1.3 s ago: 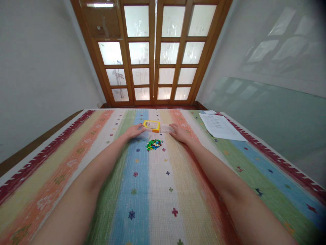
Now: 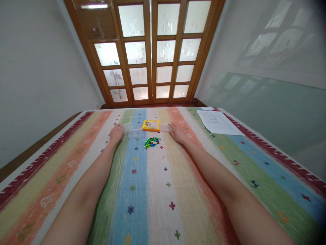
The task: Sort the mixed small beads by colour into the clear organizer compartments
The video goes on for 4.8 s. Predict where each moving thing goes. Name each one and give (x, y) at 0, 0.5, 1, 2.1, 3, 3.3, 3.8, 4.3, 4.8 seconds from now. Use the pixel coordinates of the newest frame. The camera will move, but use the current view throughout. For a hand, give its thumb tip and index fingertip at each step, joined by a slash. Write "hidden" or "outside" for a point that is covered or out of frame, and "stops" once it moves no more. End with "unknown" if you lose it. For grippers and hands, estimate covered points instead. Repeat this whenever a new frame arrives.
small frosted plastic box: (127, 127) (121, 133) hidden (118, 132) stops
tiny clear plastic box: hidden hidden (155, 125) (157, 131) (157, 128) (156, 128) (183, 126) (177, 131) (176, 129)
left hand: (122, 126)/(121, 126) (121, 134)/(120, 128) (132, 134)/(132, 128) (136, 135)/(136, 127) (144, 141)/(148, 135) (144, 141)/(148, 134) (144, 141)/(148, 133) (144, 141)/(147, 134) (144, 139)/(145, 131)
right hand: (170, 132)/(169, 125) (165, 132)/(165, 124) (156, 131)/(157, 122) (160, 135)/(161, 130) (161, 132)/(160, 126) (158, 132)/(157, 125) (186, 130)/(184, 123) (175, 136)/(173, 127) (175, 133)/(175, 126)

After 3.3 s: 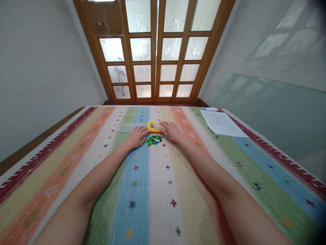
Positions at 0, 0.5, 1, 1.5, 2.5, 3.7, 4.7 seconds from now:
yellow hinged plastic box: (155, 127) (155, 127) (155, 127) (155, 127) (160, 127) (164, 126) (164, 126)
clear hinged plastic box: (171, 127) (171, 127) (171, 127) (173, 129) (181, 128) (180, 128) (161, 135)
tiny clear plastic box: (159, 126) (186, 126) (181, 130) (179, 128) (161, 125) (149, 128) (149, 127)
left hand: (147, 138)/(151, 132) (147, 138)/(150, 131) (147, 138)/(150, 131) (146, 137)/(148, 129) (139, 131)/(139, 124) (145, 131)/(148, 126) (163, 140)/(162, 128)
right hand: (161, 130)/(160, 123) (189, 129)/(188, 122) (178, 135)/(177, 126) (178, 132)/(179, 125) (164, 129)/(162, 123) (180, 132)/(179, 125) (167, 136)/(163, 134)

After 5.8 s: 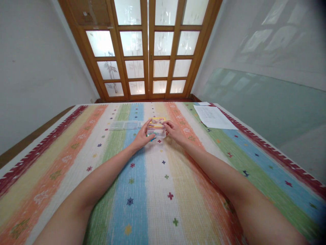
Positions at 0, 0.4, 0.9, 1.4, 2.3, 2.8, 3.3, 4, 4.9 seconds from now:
clear hinged plastic box: (157, 129) (167, 123) (177, 122) (176, 119) stops
left hand: (155, 136)/(152, 119) (151, 131)/(151, 122) (146, 130)/(150, 127) (146, 130)/(150, 128) (148, 131)/(149, 128) (151, 132)/(150, 125) (151, 133)/(152, 125) (152, 132)/(153, 131) (140, 128)/(140, 122)
right hand: (164, 124)/(162, 126) (173, 121)/(171, 123) (185, 120)/(185, 119) (173, 128)/(172, 128) (168, 128)/(165, 125) (159, 128)/(155, 121) (162, 118)/(160, 116) (157, 126)/(159, 128) (143, 127)/(143, 122)

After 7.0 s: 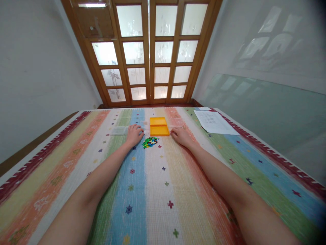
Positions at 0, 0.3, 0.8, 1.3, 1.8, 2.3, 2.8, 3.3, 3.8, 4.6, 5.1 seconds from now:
clear hinged plastic box: hidden hidden hidden hidden hidden (135, 130) (132, 130) (131, 124) (152, 134) (160, 138) (129, 126)
left hand: (143, 133)/(144, 133) (146, 133)/(146, 133) (146, 133)/(147, 134) (146, 133)/(147, 134) (145, 133)/(147, 133) (141, 131)/(143, 127) (129, 135)/(130, 126) (137, 126)/(138, 120) (155, 135)/(153, 130) (154, 140)/(159, 134) (122, 123)/(125, 120)
right hand: (173, 133)/(171, 134) (173, 133)/(171, 134) (172, 134)/(171, 135) (172, 134)/(171, 135) (172, 134)/(171, 135) (172, 134)/(170, 134) (172, 133)/(169, 132) (157, 137)/(154, 136) (159, 136)/(155, 133) (169, 125)/(167, 127) (171, 127)/(168, 127)

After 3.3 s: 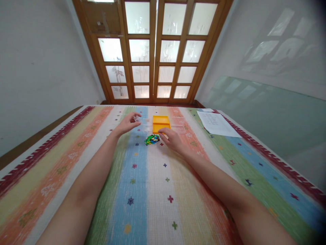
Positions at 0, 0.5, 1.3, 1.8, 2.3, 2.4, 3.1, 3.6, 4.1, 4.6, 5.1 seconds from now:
clear hinged plastic box: (135, 120) (155, 131) (164, 136) (132, 122) (136, 123) (136, 123) (136, 123) stops
left hand: (141, 123)/(142, 117) (158, 132)/(156, 127) (157, 137)/(162, 131) (126, 119)/(129, 116) unknown
right hand: (160, 134)/(157, 133) (162, 133)/(158, 130) (173, 123)/(170, 125) (174, 126)/(171, 125) (172, 128)/(169, 128) (172, 129)/(169, 128) (173, 132)/(171, 130) (173, 132)/(171, 130) (174, 134)/(171, 129) (171, 133)/(169, 132) (171, 129)/(169, 130)

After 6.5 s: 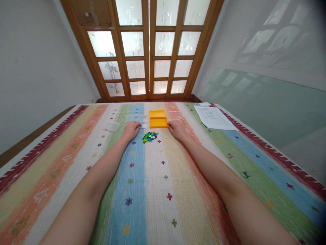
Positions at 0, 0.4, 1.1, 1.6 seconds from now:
left hand: (139, 127)/(141, 127) (139, 127)/(141, 127) (139, 127)/(141, 124) (112, 128)/(116, 120)

